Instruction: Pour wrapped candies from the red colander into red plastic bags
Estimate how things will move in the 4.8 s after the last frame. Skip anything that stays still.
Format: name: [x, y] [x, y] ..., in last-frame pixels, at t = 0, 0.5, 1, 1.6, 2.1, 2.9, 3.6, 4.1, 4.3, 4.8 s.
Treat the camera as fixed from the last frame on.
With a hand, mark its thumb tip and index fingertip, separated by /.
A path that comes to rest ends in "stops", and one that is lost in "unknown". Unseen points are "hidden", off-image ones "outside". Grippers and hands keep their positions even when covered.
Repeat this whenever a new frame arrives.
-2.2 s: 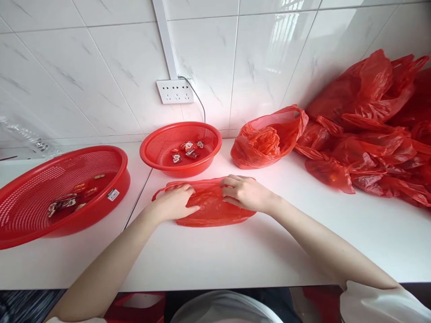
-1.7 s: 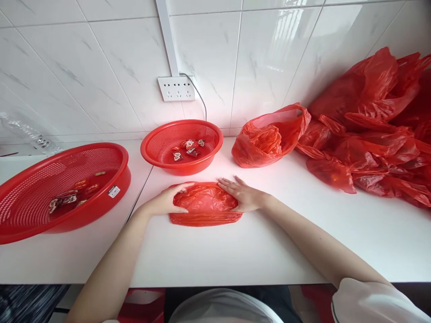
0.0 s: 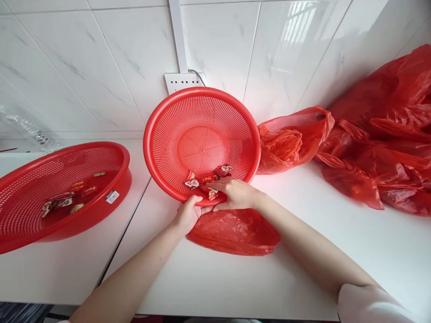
red plastic colander: [201, 146] [199, 146] [200, 146] [200, 145] [198, 145] [216, 140] [195, 135] [199, 135] [202, 134] [207, 130]
large gold and red snack packet: hidden [223, 177] [226, 168] [226, 179] [230, 220] [236, 219] stops
small red and gold candy: hidden hidden hidden hidden hidden hidden [220, 186] [222, 194] [221, 196] [217, 224]
right hand: [216, 211]/[204, 186] [227, 166]/[221, 170] [230, 159]/[224, 162] [228, 181]/[221, 174] [247, 218]/[238, 229] [214, 195]/[209, 183] [223, 192]/[210, 182] [221, 203]/[216, 202] [220, 206]/[219, 203] [214, 205]/[207, 184]

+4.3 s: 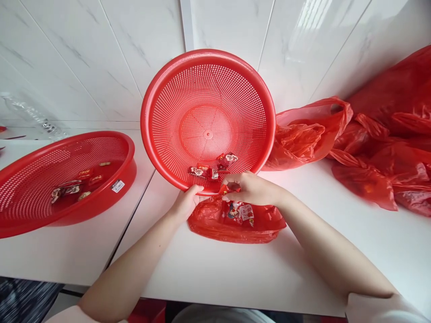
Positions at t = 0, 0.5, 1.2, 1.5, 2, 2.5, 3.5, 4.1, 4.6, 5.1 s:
red plastic colander: [208, 124] [213, 119] [204, 120] [214, 121] [203, 122] [221, 121] [231, 120] [196, 124] [206, 121] [212, 119]
small red and gold candy: [226, 189] [221, 217] [221, 217] hidden hidden hidden hidden hidden hidden hidden
dark red candy with white label: [215, 171] [219, 178] [225, 227] stops
dark brown wrapped candy: hidden hidden hidden hidden [229, 180] [244, 223] stops
brown and white wrapped candy: [197, 171] [197, 171] [197, 171] [197, 171] [197, 171] [209, 179] [225, 214] stops
small red and gold candy: hidden hidden hidden [204, 167] [204, 167] [204, 167] [216, 184] [223, 193] [228, 200] [228, 200]
red and white wrapped candy: [228, 159] [228, 159] [228, 159] [228, 159] [228, 159] [228, 159] [228, 159] [228, 159] [232, 181] [232, 181]
left hand: [205, 186]/[214, 178] [207, 189]/[213, 181] [205, 185]/[211, 176] [206, 189]/[213, 179] [202, 184]/[212, 176] [208, 192]/[214, 187] [211, 196]/[214, 190] [202, 184]/[209, 183] [203, 185]/[210, 180] [204, 187]/[212, 182]
right hand: [225, 198]/[224, 196] [218, 198]/[211, 177] [231, 171]/[228, 179] [221, 198]/[214, 174] [230, 175]/[227, 180] [217, 202]/[207, 179] [218, 200]/[210, 175] [236, 183]/[223, 187] [230, 188]/[219, 181] [234, 185]/[227, 185]

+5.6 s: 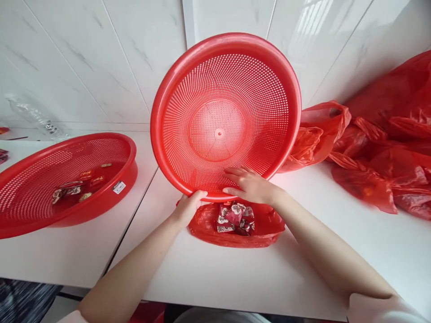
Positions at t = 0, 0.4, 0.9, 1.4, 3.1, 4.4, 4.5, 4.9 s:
red plastic bag: [235, 224] [235, 224] [235, 224] [235, 224] [230, 227] [214, 206] [216, 203] [219, 200]
red plastic colander: [224, 119] [191, 121] [187, 112] [243, 47] [33, 167] stops
red plastic colander: [66, 183] [66, 183] [66, 183] [61, 184] [191, 132] stops
small red and gold candy: [226, 181] [228, 189] [220, 201] [220, 201] hidden hidden hidden hidden
left hand: [207, 190]/[212, 188] [190, 178]/[194, 178] [183, 176]/[195, 177] [105, 199]/[84, 197] [172, 180]/[173, 190] [242, 161]/[235, 167] [234, 151]/[227, 173] [217, 133]/[227, 155]
right hand: [226, 191]/[221, 174] [235, 187]/[219, 182] [235, 172]/[235, 156] [278, 139]/[291, 120] [188, 200]/[169, 187] [237, 142]/[220, 120] [243, 141]/[229, 119] [240, 148]/[237, 142]

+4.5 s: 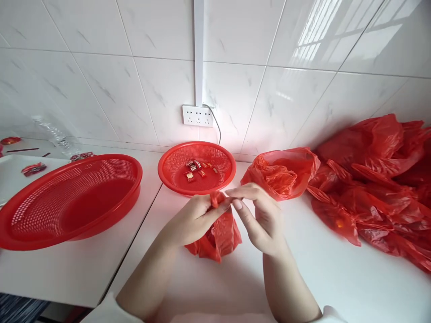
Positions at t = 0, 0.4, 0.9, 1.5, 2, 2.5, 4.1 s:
red plastic bag: [215, 231] [218, 227] [219, 224] [219, 205] [236, 202] [216, 217] hidden
left hand: [232, 204]/[226, 218] [220, 185]/[227, 199] [207, 202]/[221, 207] [198, 181]/[199, 184] [183, 181]/[183, 190] [195, 198]/[194, 192] [259, 206]/[260, 180]
right hand: [238, 203]/[230, 193] [236, 198]/[234, 195] [227, 191]/[216, 183] [253, 181]/[251, 176] [287, 181]/[284, 177] [225, 224]/[225, 200] [259, 187]/[254, 177]

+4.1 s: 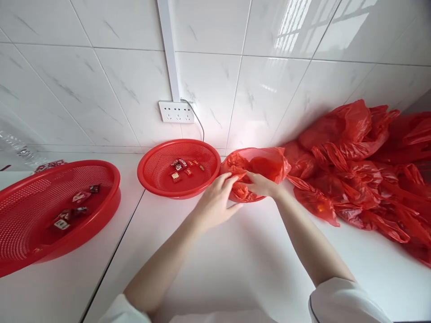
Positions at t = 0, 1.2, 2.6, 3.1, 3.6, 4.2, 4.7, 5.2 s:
red plastic bag: [242, 178] [283, 147] [196, 259] [201, 235] [202, 234] [195, 234] [195, 231] [199, 233]
left hand: [240, 204]/[240, 178] [259, 165]/[254, 143] [172, 245]/[176, 238] [182, 245]/[183, 236] [186, 249]/[196, 237] [185, 258]/[200, 220] [177, 208]/[182, 203] [175, 204]/[180, 200]
right hand: [243, 183]/[237, 174] [308, 149]/[301, 147] unknown

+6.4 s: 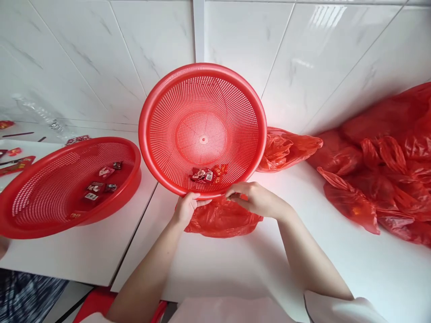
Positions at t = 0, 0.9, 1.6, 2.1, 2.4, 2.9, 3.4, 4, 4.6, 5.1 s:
red plastic colander: [203, 131] [218, 139] [219, 135] [204, 134] [208, 133] [216, 137] [202, 129] [210, 130] [230, 139] [212, 134]
small red and gold candy: hidden [223, 186] [220, 226] stops
small red and gold candy: hidden hidden hidden [227, 190] [220, 208] [220, 208] hidden hidden hidden hidden
dark red candy with white label: [209, 176] [209, 176] [209, 176] [209, 176] [209, 176] [213, 196] [209, 218] stops
red and white wrapped candy: hidden hidden hidden hidden hidden [208, 179] [208, 179] [208, 179] [214, 185] [231, 177]
left hand: [201, 193]/[202, 190] [205, 198]/[209, 196] [206, 198]/[209, 192] [198, 192]/[200, 188] [200, 193]/[202, 187] [200, 194]/[202, 190] [197, 190]/[200, 185] [199, 193]/[201, 185] [204, 197]/[207, 194] [198, 192]/[201, 186]
right hand: [236, 197]/[226, 199] [227, 194]/[221, 190] [223, 191]/[221, 175] [231, 190]/[222, 183] [231, 184]/[224, 181] [230, 196]/[221, 185] [232, 193]/[225, 182] [232, 196]/[226, 191] [218, 194]/[216, 176] [226, 187]/[227, 179]

